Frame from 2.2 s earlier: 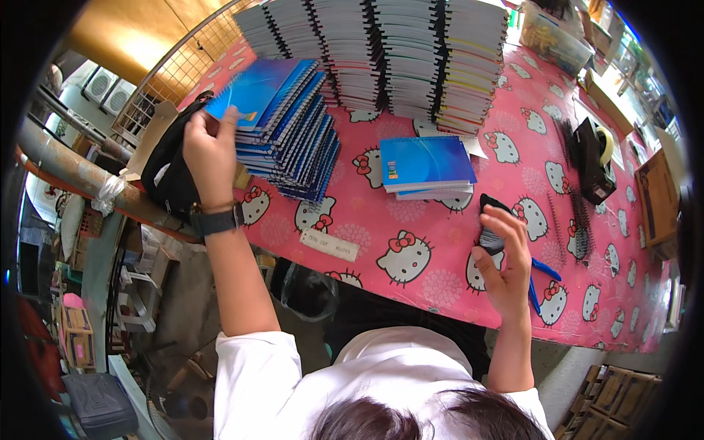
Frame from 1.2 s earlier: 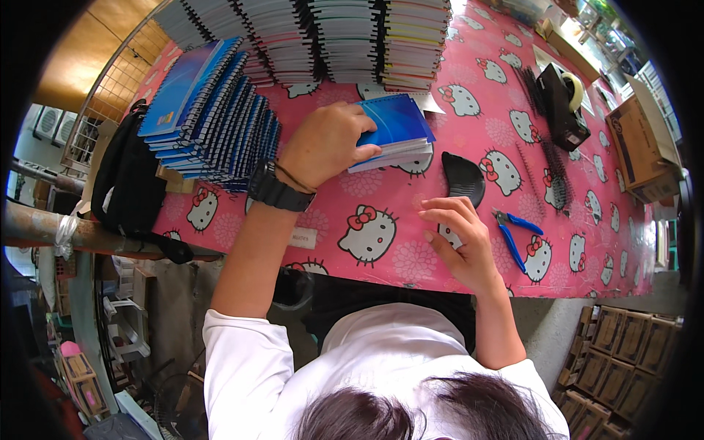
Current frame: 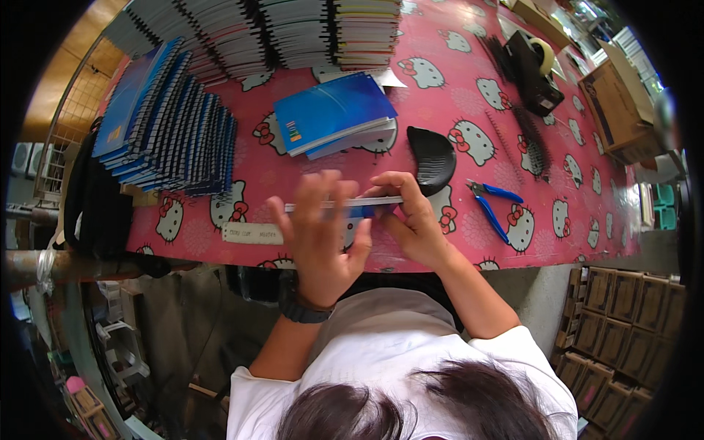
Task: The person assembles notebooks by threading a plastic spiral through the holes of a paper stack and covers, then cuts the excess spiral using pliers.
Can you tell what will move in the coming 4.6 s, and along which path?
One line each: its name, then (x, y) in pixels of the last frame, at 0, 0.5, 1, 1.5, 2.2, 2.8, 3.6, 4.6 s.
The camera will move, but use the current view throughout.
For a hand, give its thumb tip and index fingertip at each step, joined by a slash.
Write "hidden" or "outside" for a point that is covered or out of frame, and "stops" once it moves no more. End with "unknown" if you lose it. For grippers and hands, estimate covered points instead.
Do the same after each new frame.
blue punched notebook: (347, 207) (347, 208) (346, 210) (344, 217) (351, 218) (344, 230) (339, 223) (381, 227)
black rubber pad: (432, 159) (432, 159) (432, 159) (432, 159) (413, 160) (410, 232) (361, 214) (429, 166)
black spiral coil: (503, 145) (484, 119) (438, 205) (431, 222) (427, 239) (380, 241) (401, 247) (408, 225)
left hand: (345, 215)/(334, 181) (370, 213)/(384, 203) (372, 217)/(382, 209) (391, 226)/(396, 211) (392, 228)/(378, 211) (374, 242)/(356, 197) (355, 232)/(322, 209) (382, 226)/(366, 206)
right hand: (390, 215)/(375, 181) (479, 131)/(477, 117) (430, 211)/(415, 202) (420, 221)/(403, 181) (420, 196)/(414, 157) (408, 238)/(395, 202) (389, 224)/(371, 197) (394, 237)/(392, 206)

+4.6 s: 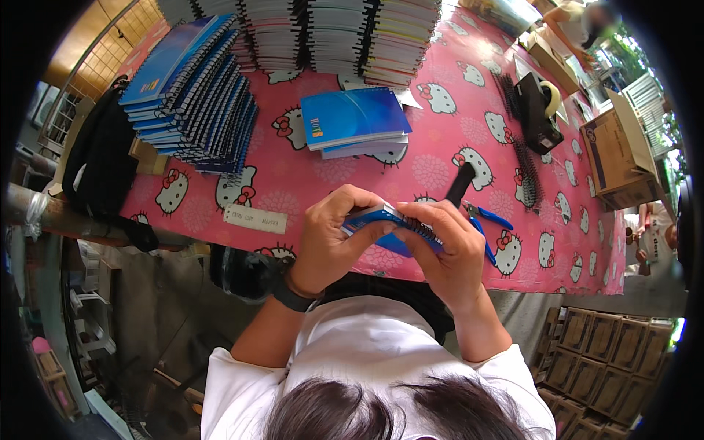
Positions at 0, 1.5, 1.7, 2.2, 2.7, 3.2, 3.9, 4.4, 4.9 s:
blue punched notebook: (387, 229) (371, 235) (373, 237) (372, 234) (364, 226) (180, 54) (181, 47) stops
blue punched notebook: (354, 117) (354, 117) (354, 117) (354, 117) (354, 117) (354, 117) (372, 109) (369, 110) (383, 106)
black spiral coil: (416, 228) (399, 223) (397, 222) (395, 227) (365, 217) (199, 54) stops
left hand: (388, 228)/(377, 208) (371, 226)/(362, 212) (371, 226)/(362, 212) (375, 236)/(370, 222) (372, 222)/(359, 210) (207, 3)/(209, 3) (365, 147)/(369, 119) (366, 144)/(365, 116) (365, 132)/(382, 113)
right hand: (399, 239)/(403, 210) (383, 227)/(389, 196) (380, 229)/(390, 204) (368, 237)/(392, 216) (369, 232)/(378, 206) (419, 188)/(422, 169) (421, 191)/(433, 177) (419, 192)/(428, 180) (439, 177)/(428, 164)

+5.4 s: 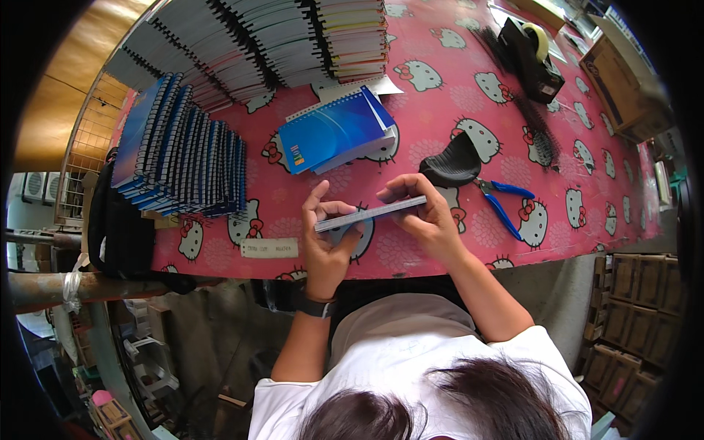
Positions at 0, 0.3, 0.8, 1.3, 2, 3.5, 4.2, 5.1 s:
blue punched notebook: (368, 214) (357, 218) (360, 215) (358, 215) (360, 220) (359, 235) (353, 232) (357, 225)
black rubber pad: (452, 163) (452, 163) (452, 163) (452, 163) (452, 163) (418, 228) (396, 231) (376, 227)
black spiral coil: hidden hidden (518, 107) (454, 196) (436, 221) (427, 239) (427, 256) (415, 244)
left hand: (362, 228)/(315, 181) (370, 223)/(383, 194) (383, 217)/(396, 204) (393, 216)/(395, 201) (407, 228)/(403, 212) (386, 247)/(377, 232) (379, 245)/(329, 193) (387, 247)/(350, 220)
right hand: (398, 216)/(388, 189) (413, 218)/(388, 199) (519, 108)/(523, 102) (442, 205)/(433, 190) (428, 230)/(409, 186) (429, 229)/(412, 216) (417, 228)/(395, 216) (403, 225)/(378, 212)

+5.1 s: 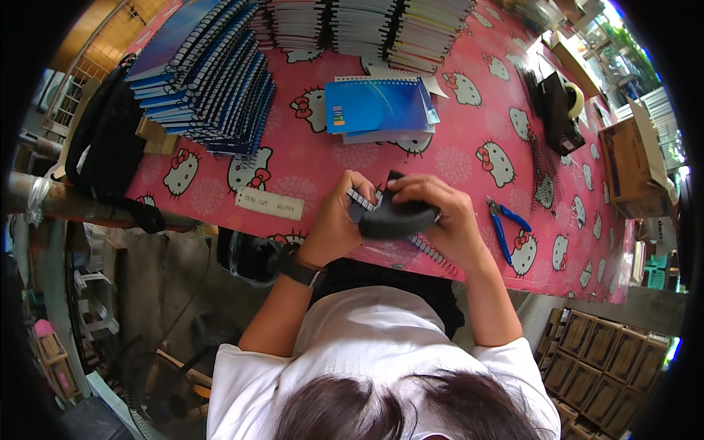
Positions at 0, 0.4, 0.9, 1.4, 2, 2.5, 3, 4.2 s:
blue punched notebook: (368, 207) (416, 217) (402, 217) (141, 6) (179, 26) stops
blue punched notebook: (377, 106) (377, 106) (377, 106) (377, 106) (393, 106) (393, 101) (383, 101) (368, 205)
black rubber pad: (396, 213) (494, 176) stops
black spiral coil: (418, 242) (433, 210) (405, 208) hidden (204, 26) stops
left hand: (395, 237)/(367, 200) (407, 213)/(396, 190) (419, 217)/(401, 199) (99, 39)/(81, 40) (387, 134)/(394, 106) (382, 131)/(381, 107) (381, 127)/(377, 107) (374, 220)/(399, 203)
right hand: (415, 220)/(400, 200) (461, 208)/(462, 177) (415, 216)/(426, 201) (458, 177)/(481, 130) (456, 185)/(457, 170) (454, 187)/(455, 167) (417, 130)/(421, 115) (479, 187)/(472, 168)

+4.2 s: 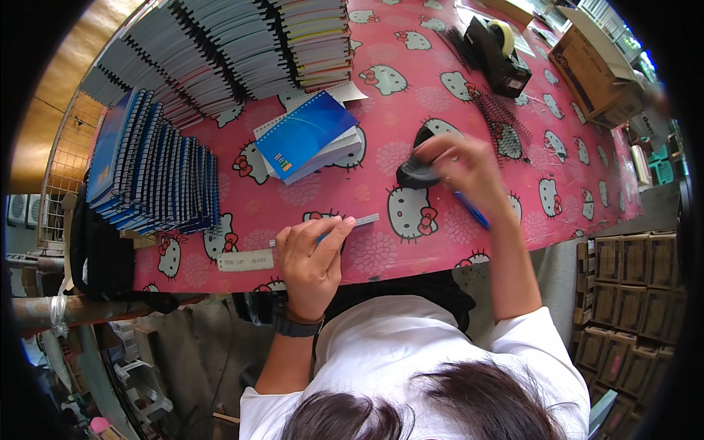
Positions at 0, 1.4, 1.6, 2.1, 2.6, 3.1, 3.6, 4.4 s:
blue punched notebook: (330, 230) (335, 232) (343, 238) (336, 236) (337, 236) (338, 242) stops
black rubber pad: (421, 163) (421, 163) (421, 163) (425, 163) (429, 159) (427, 164) (416, 226) (403, 217)
black spiral coil: hidden (422, 221) (414, 226) (428, 233) (422, 225) (423, 249) (425, 254) (426, 249)
left hand: (339, 242)/(352, 220) (363, 237)/(362, 225) (371, 239)/(366, 220) (380, 242)/(383, 227) (378, 239)/(382, 225) (393, 245)/(381, 233) (363, 249)/(346, 237) (381, 255)/(377, 240)
right hand: (438, 170)/(424, 152) (409, 227)/(398, 219) (403, 235)/(386, 201) (423, 189)/(422, 142) (409, 233)/(408, 220) (432, 194)/(420, 143) (453, 248)/(406, 218) (443, 231)/(402, 207)

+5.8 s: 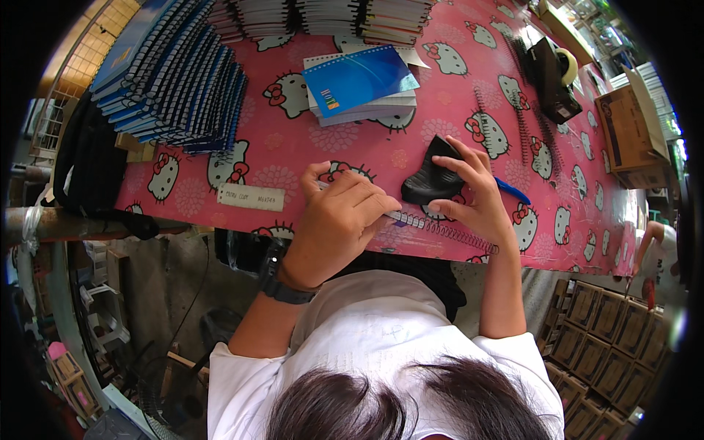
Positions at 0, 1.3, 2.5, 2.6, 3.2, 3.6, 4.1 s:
black rubber pad: (433, 176) (445, 201) (421, 210) (425, 214) (430, 224) (407, 185) (397, 188)
black spiral coil: (445, 231) (445, 238) (412, 235) (405, 227) (403, 223) (426, 232) (423, 235)
left hand: (383, 219)/(394, 208) (378, 224)/(374, 210) (365, 212)/(337, 156) (367, 213)/(336, 157) (369, 213)/(353, 191) stops
right hand: (430, 205)/(439, 159) (458, 232)/(427, 189) (471, 215)/(406, 201) (471, 220)/(407, 202) (478, 252)/(420, 210) (430, 219)/(410, 187) (410, 216)/(394, 181)

